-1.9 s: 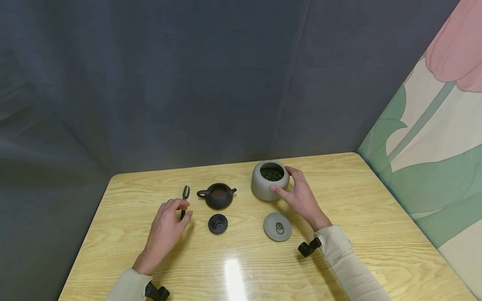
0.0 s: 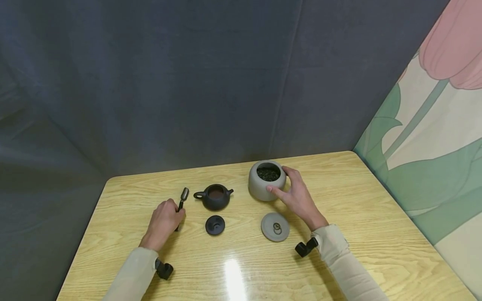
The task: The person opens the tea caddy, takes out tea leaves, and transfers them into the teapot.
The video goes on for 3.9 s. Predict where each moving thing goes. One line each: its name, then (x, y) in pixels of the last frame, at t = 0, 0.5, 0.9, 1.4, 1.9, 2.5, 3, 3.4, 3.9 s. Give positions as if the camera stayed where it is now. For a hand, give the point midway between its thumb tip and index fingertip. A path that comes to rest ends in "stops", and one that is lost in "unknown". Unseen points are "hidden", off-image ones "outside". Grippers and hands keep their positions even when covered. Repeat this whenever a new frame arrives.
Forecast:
dark long-handled tea scoop: (181, 206) (180, 205) (175, 203) (174, 201) (178, 197) (189, 191) (191, 189) (193, 190) (205, 186)
left hand: (185, 213) (182, 214) (178, 212) (176, 209) (180, 203) (190, 194) (191, 193) (196, 192) (207, 187)

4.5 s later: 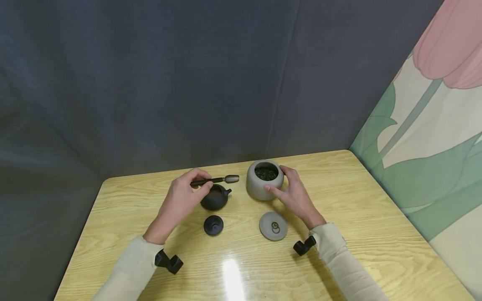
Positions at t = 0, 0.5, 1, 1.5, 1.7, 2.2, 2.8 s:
dark long-handled tea scoop: hidden (219, 176) (223, 172) (230, 169) (234, 168) (244, 169) (254, 170)

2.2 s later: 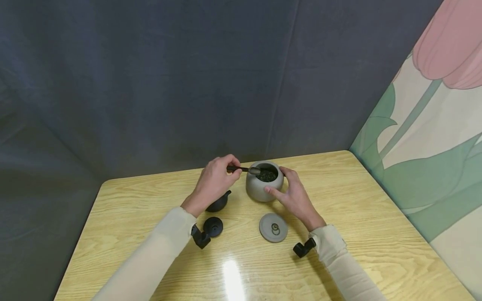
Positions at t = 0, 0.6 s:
dark long-handled tea scoop: (244, 170) (254, 171)

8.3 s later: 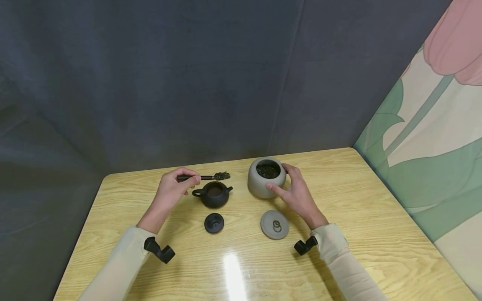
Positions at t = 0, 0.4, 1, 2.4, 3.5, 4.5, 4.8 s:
dark long-handled tea scoop: (203, 177) (196, 184) (191, 191) (200, 190) (196, 187) (196, 180) (201, 175)
left hand: (205, 177) (197, 183) (192, 190) (201, 191) (198, 189) (199, 180) (203, 176)

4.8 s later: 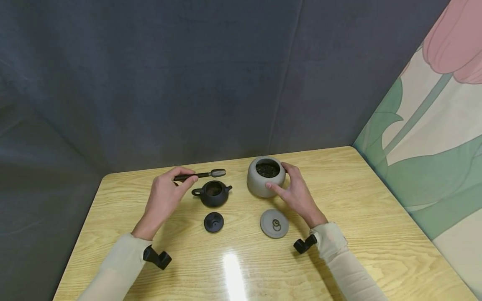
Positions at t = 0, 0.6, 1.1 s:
dark long-handled tea scoop: (200, 175) (212, 168) (225, 165)
left hand: (202, 176) (214, 169) (228, 165)

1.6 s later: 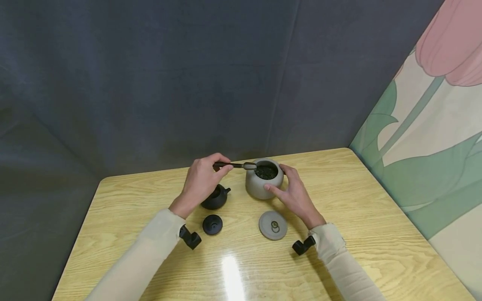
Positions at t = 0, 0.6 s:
dark long-handled tea scoop: (235, 166) (247, 165)
left hand: (237, 166) (249, 165)

